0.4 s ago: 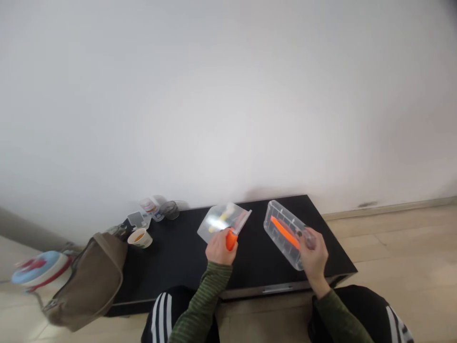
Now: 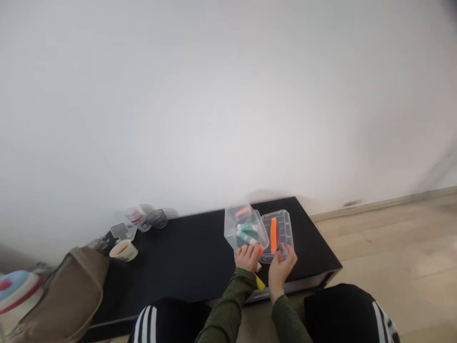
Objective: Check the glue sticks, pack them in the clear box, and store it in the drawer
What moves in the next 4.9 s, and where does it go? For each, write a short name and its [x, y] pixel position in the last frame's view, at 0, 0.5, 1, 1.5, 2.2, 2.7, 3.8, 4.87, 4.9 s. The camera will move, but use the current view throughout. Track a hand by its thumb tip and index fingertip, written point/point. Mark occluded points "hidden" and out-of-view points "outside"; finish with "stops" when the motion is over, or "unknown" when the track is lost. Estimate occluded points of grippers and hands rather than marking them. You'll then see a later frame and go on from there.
clear plastic box with orange latches: [245, 229] [241, 225] [216, 224] [198, 229] [201, 227] [200, 231] [203, 234] stops
clear lid with orange handle: [279, 235] [283, 233] [294, 259] [299, 232] [286, 223] stops
yellow glue stick: [259, 282] [258, 264] [258, 264] [258, 264] [258, 264] [258, 264] [257, 266] [234, 234] [234, 234]
left hand: [260, 251]/[259, 247] [251, 243]/[252, 242] [210, 241]/[203, 243] [193, 242]/[187, 244] [192, 245]/[193, 244] [201, 249]/[196, 240] [262, 270]/[263, 251] [237, 252]/[246, 239] [237, 254]/[246, 239]

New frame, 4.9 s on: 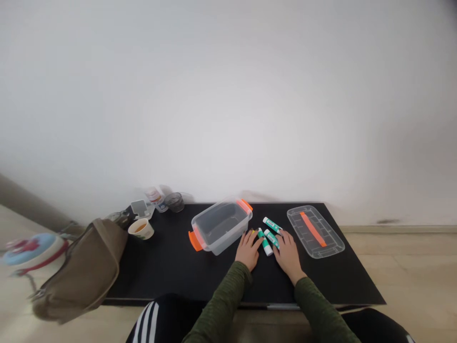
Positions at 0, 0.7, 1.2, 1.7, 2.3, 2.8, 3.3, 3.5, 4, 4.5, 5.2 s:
yellow glue stick: [252, 232] [248, 244] [248, 244] [248, 244] [247, 245] [252, 241] stops
green and white glue stick: [272, 237] [271, 251] [271, 251] [271, 251] [269, 247] [270, 246] [285, 261] [291, 272] [272, 264] [272, 266] [275, 261]
green and white glue stick: [265, 242] [264, 259] stops
left hand: [253, 253]/[264, 239] outside/[267, 326] [220, 243]/[240, 287] [235, 235]/[245, 266] [249, 262]/[253, 256] [265, 256]/[263, 246] [280, 263]/[283, 250] [289, 271]/[285, 272] [261, 277]/[269, 263] [228, 260]/[235, 235] [266, 273]/[273, 256]
right hand: [276, 245]/[274, 237] outside [325, 252]/[313, 292] [291, 242]/[289, 268] [277, 254]/[277, 248] [275, 257]/[275, 252] [291, 260]/[290, 260] [296, 265]/[296, 273] [281, 266]/[275, 259] [333, 280]/[324, 233] [281, 267]/[280, 258]

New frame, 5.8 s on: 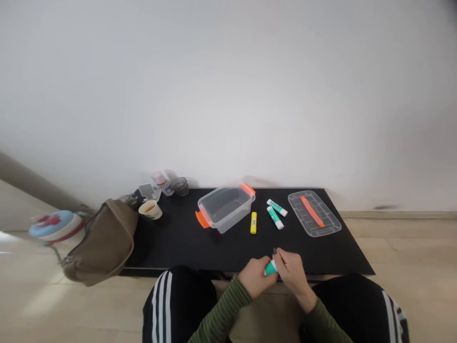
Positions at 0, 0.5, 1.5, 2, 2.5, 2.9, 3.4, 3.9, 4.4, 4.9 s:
green and white glue stick: [277, 208] [277, 208] [277, 208] [277, 208] [277, 208] [277, 208] [279, 205] [288, 236] [284, 243] [268, 231]
green and white glue stick: [271, 269] [246, 281] [274, 230] stops
green and white glue stick: [275, 217] [275, 217] [293, 226] [299, 248] [272, 248] [265, 224] [281, 221] stops
white glue stick cap: [276, 262] [311, 237] [306, 227] [303, 223] stops
white glue stick cap: hidden hidden hidden hidden [327, 230] [297, 228] [285, 213] stops
left hand: [275, 275]/[272, 275] [260, 275]/[259, 266] [282, 249]/[290, 241] [296, 260]/[295, 246] [272, 258]/[270, 260] [261, 230]/[261, 218] [265, 222]/[267, 213] [292, 241]/[286, 239] [289, 232]/[288, 247] [268, 228]/[269, 224]
right hand: [276, 253]/[277, 266] [286, 231]/[287, 226] [301, 232]/[300, 230] [298, 242]/[298, 249] [326, 227]/[319, 232] [296, 234]/[297, 225] [287, 212]/[285, 209] [292, 227]/[294, 236] [287, 224]/[287, 233] [279, 229]/[279, 221]

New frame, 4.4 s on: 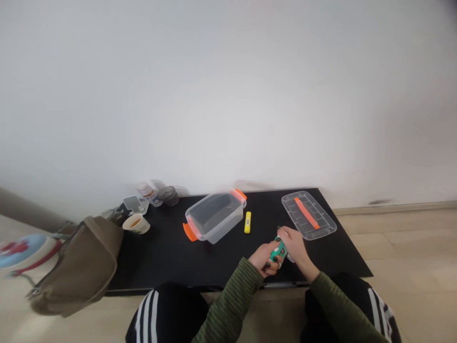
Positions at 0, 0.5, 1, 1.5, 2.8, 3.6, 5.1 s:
yellow glue stick: [248, 222] [248, 222] [248, 222] [248, 222] [248, 222] [249, 222] [285, 316]
green and white glue stick: [277, 252] [260, 239] [270, 246] [262, 278] [274, 256] [302, 244] [299, 249]
white glue stick cap: hidden hidden hidden [344, 233] [289, 227] stops
left hand: [282, 239]/[281, 255] [260, 236]/[260, 232] [274, 258]/[271, 246] [281, 280]/[268, 289] [274, 251]/[276, 246] [251, 228]/[248, 219] [274, 307]/[280, 290]
right hand: [280, 230]/[280, 239] [273, 235]/[273, 226] [267, 242]/[270, 243] [324, 226]/[319, 232] [287, 262]/[283, 266] [306, 257]/[307, 257] [280, 281]/[287, 303]

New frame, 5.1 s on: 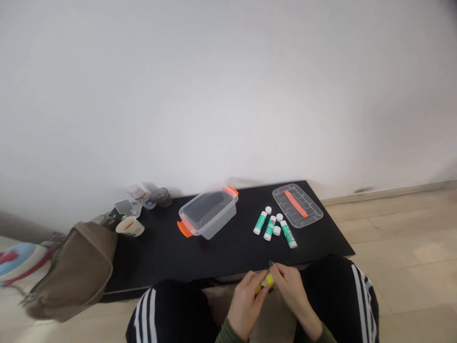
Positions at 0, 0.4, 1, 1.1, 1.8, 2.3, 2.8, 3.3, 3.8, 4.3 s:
clear plastic box with orange latches: [208, 212] [208, 212] [208, 212] [208, 212] [208, 212] [214, 206] [232, 198] [227, 203] stops
yellow glue stick: [266, 281] [232, 293] [250, 217] [252, 217] [239, 220] stops
green and white glue stick: [288, 234] [288, 234] [288, 234] [288, 234] [288, 234] [288, 234] [288, 234] [288, 234] [275, 235] [266, 228]
green and white glue stick: [270, 228] [270, 228] [270, 228] [270, 228] [254, 220] [252, 220] [252, 220] [252, 220] [261, 225] [256, 222]
green and white glue stick: [260, 223] [260, 223] [260, 223] [260, 223] [249, 216] stops
yellow glue stick cap: hidden [362, 250] [292, 231] [292, 233] [278, 225] stops
left hand: [265, 287]/[271, 272] [244, 278]/[256, 296] [249, 228]/[247, 217] [260, 232]/[257, 219] [249, 238]/[249, 224] [219, 220]/[219, 214] [232, 211]/[233, 204] [235, 227]/[233, 215] [281, 250]/[279, 232] [264, 244]/[264, 227]
right hand: [270, 265]/[277, 283] [338, 243]/[329, 261] [296, 240]/[291, 230] [293, 240]/[289, 230] [283, 235]/[283, 225] [288, 239]/[287, 232] [288, 240]/[286, 232] [294, 234]/[292, 224] [297, 237]/[296, 225] [280, 246]/[275, 233]

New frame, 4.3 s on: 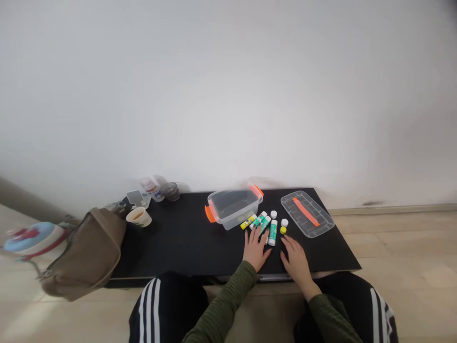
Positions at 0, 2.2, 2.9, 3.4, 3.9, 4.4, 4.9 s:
yellow glue stick: [248, 222] [248, 222] [249, 221] [252, 219] [247, 222] [258, 240] [258, 245]
yellow glue stick cap: [283, 230] [283, 230] [283, 230] [283, 231] [283, 233] [275, 234] [272, 239]
left hand: [268, 249]/[269, 231] [240, 217]/[247, 244] [242, 226]/[246, 216] [246, 223]/[248, 217] [242, 229]/[245, 222] [253, 247]/[258, 237] [254, 249]/[259, 241]
right hand: [284, 252]/[280, 239] [283, 225]/[280, 237] [290, 239]/[289, 230] [284, 236]/[280, 228] [283, 235]/[282, 229] [276, 236]/[277, 228] [274, 241]/[274, 233]

